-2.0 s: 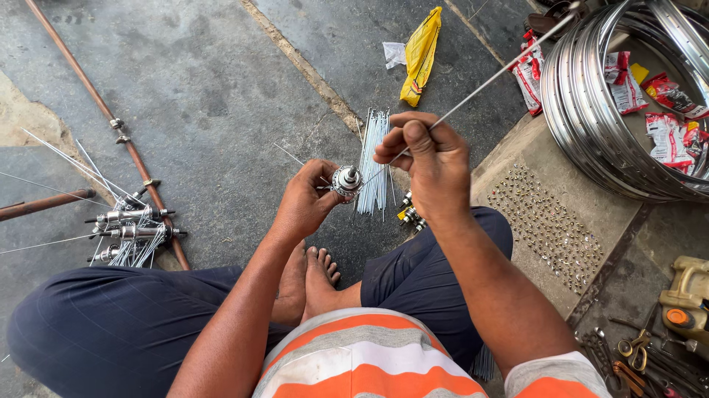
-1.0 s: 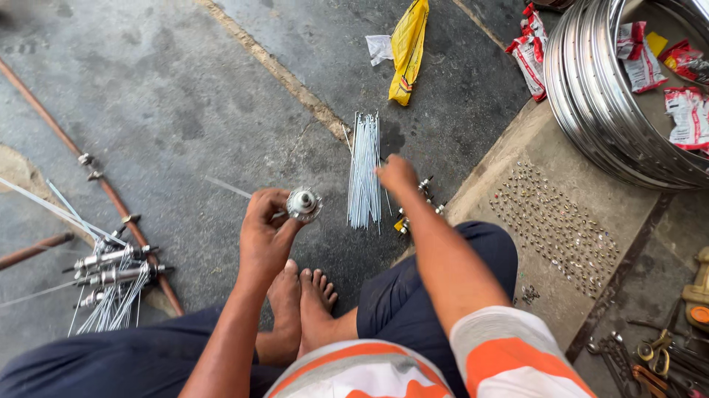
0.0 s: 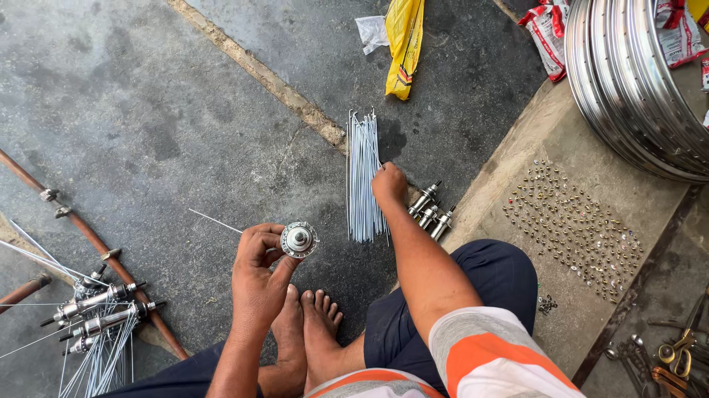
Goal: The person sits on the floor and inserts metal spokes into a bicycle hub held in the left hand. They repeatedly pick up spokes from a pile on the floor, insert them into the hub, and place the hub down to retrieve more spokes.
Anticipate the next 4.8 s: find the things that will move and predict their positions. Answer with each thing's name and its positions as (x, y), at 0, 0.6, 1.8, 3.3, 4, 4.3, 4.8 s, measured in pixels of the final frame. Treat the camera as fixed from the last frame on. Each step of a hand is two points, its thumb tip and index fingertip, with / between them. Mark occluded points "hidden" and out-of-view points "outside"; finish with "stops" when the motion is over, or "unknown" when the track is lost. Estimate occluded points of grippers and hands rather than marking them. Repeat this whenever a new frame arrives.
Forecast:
silver bicycle hub: (298, 239) (293, 236) (300, 241) (298, 238) (308, 240) (308, 266) (299, 266)
small bunch of metal spokes: (377, 166) (395, 149) (455, 258) (294, 237) (313, 233) (341, 232) (320, 270)
left hand: (301, 252)/(289, 247) (297, 250)/(284, 248) (295, 267)/(280, 274) (303, 264)/(283, 271) (305, 268)/(293, 270) (286, 274)/(278, 271) (286, 284)/(293, 274)
right hand: (380, 166)/(382, 169) (396, 154)/(398, 156) (388, 283)/(387, 258) (314, 268)/(322, 254) (309, 268)/(307, 243) (320, 266)/(328, 254) (319, 285)/(326, 263)

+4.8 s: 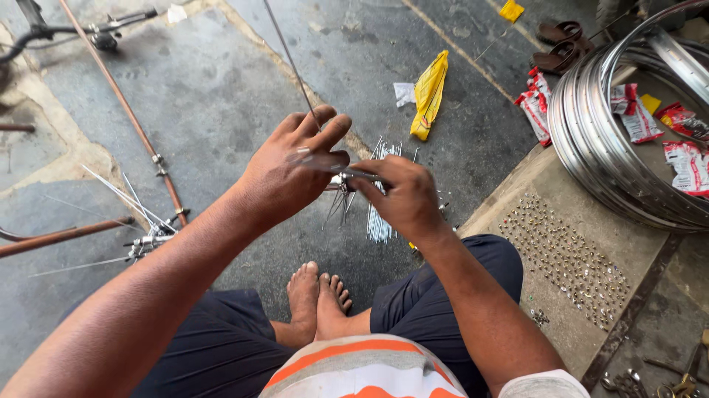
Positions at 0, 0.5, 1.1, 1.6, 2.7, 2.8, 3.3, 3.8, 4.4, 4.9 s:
silver bicycle hub: (339, 180) (345, 158) (322, 113) (177, 185) (118, 238) stops
silver bicycle hub: (430, 212) (430, 212) (430, 212) (430, 212) (430, 212) (430, 212) (430, 212) (417, 220) (328, 224) (323, 249)
small bunch of metal spokes: (357, 172) (356, 157) (287, 154) (246, 153) (416, 183) (409, 181) hidden hidden hidden hidden
left hand: (334, 173)/(341, 163) (336, 165)/(328, 131) (333, 157)/(327, 144) (137, 229)/(150, 215) (129, 255)/(111, 252) (160, 238)/(146, 233) (352, 186)/(349, 167) (370, 194)/(369, 180) (340, 207)/(336, 207) (333, 238)/(328, 230)
right hand: (355, 181)/(362, 166) (366, 145)/(375, 143) (345, 104)/(348, 114) (221, 163)/(221, 169) (411, 176)/(415, 176) (409, 176)/(416, 171) (416, 184)/(413, 178) (425, 203)/(420, 205) (388, 174)/(397, 179) (397, 178)/(402, 184)

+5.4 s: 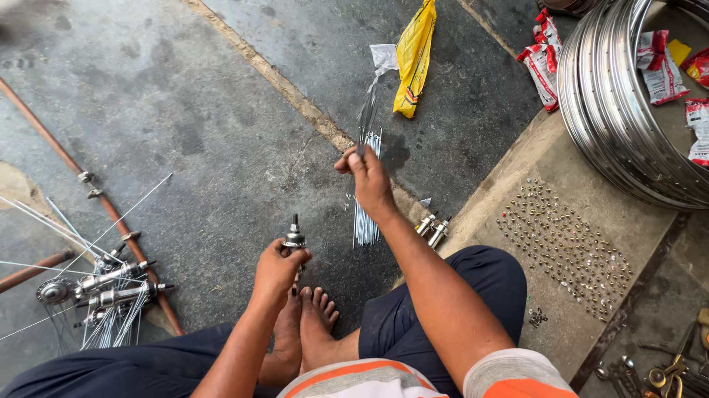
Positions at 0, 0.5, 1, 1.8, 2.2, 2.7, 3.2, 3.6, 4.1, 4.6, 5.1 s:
bunch of metal spokes: (364, 138) (374, 159) (366, 197) (374, 225) (366, 221) (342, 227) (245, 247) (316, 244) (355, 201) (316, 264) (381, 209)
right hand: (353, 158)/(345, 161) (358, 184)/(357, 178) (358, 206)/(350, 202) (340, 242)/(335, 230) (333, 238)/(332, 226) (313, 244)/(313, 231) (273, 262)/(275, 240) (322, 267)/(318, 256) (327, 222)/(324, 209) (319, 279)/(317, 276) (350, 221)/(336, 205)

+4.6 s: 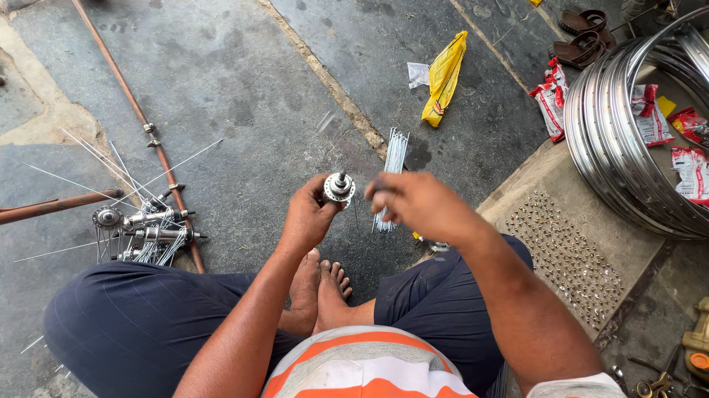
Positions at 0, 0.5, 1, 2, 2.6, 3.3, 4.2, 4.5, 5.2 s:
bunch of metal spokes: (374, 182) (453, 110) (437, 113) (468, 117) (458, 121) (442, 123) (450, 115) (411, 121) (440, 115)
left hand: (344, 201)/(341, 184) (350, 201)/(339, 184) (352, 201)/(341, 186) (355, 208)/(346, 179) (359, 206)/(345, 184) (360, 207)/(347, 183) (359, 207)/(338, 193) (359, 209)/(339, 193) (359, 206)/(335, 197)
right hand: (376, 194)/(372, 195) (429, 116)/(415, 111) (407, 125)/(396, 118) (431, 134)/(425, 128) (419, 136)/(415, 124) (399, 139)/(399, 129) (416, 127)/(409, 118) (380, 146)/(381, 141) (406, 131)/(401, 122)

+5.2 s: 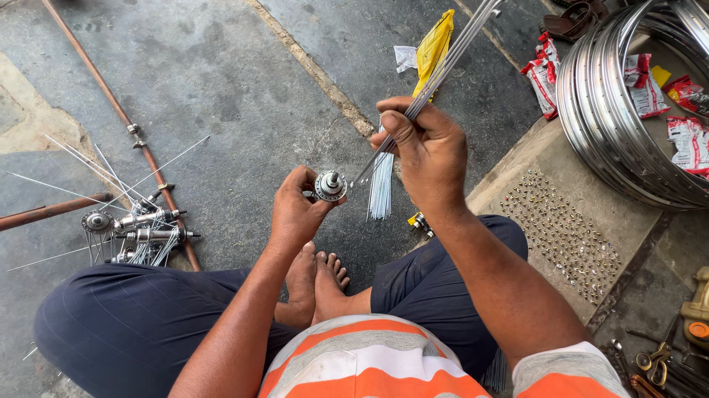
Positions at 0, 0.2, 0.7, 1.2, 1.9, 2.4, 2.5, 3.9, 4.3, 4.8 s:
bunch of metal spokes: (421, 99) (410, 99) (398, 98) (349, 129) (429, 97) (420, 96) (418, 97) (359, 136) (402, 138) (447, 108)
left hand: (347, 198)/(322, 190) (347, 196)/(321, 190) (349, 197)/(322, 190) (347, 196)/(323, 188) (340, 193)/(318, 191) (341, 192)/(320, 190) (343, 194)/(320, 189) (341, 199)/(324, 191) (330, 192)/(317, 194) (326, 187)/(316, 192)
right hand: (386, 117)/(382, 108) (373, 120)/(370, 109) (362, 123)/(361, 113) (341, 154)/(349, 150) (392, 115)/(386, 106) (382, 113)/(378, 107) (375, 112)/(373, 106) (355, 144)/(362, 147) (384, 150)/(371, 167) (407, 120)/(400, 123)

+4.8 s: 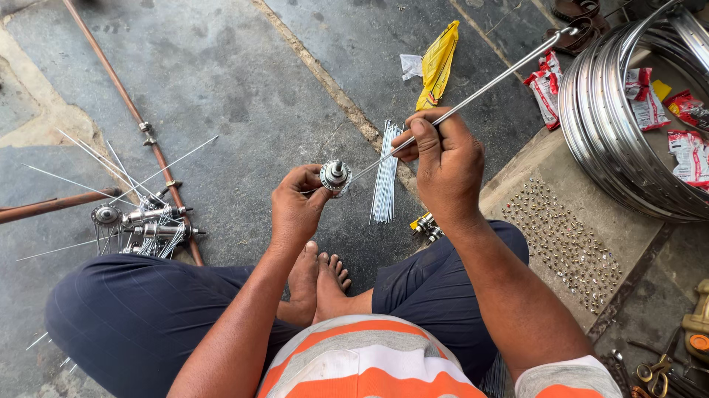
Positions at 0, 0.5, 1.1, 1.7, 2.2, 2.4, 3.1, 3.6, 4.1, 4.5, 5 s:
silver bicycle hub: (335, 176) (342, 180) (343, 179) (343, 179) (346, 179) (344, 180) (348, 181) (349, 181) (351, 181) (355, 208) (341, 174)
bunch of metal spokes: (454, 111) (406, 121) (399, 132) (420, 112) (369, 149) hidden hidden hidden hidden hidden hidden
left hand: (333, 187)/(324, 191) (337, 193)/(329, 191) (338, 193)/(328, 191) (336, 193)/(330, 193) (337, 192)/(333, 191) (339, 194)/(333, 191) (336, 172)/(331, 161) (333, 127)/(327, 126) (322, 154)/(323, 130) (312, 161)/(314, 159) (344, 188)/(352, 176)
right hand: (416, 121)/(408, 124) (379, 138)/(372, 153) (394, 135)/(395, 112) (387, 139)/(395, 129) (357, 160)/(367, 152) (355, 194)/(364, 177) (360, 177)/(364, 159) (334, 140)/(337, 144) (387, 152)/(375, 142) (380, 197)/(369, 186) (374, 144)/(362, 136)

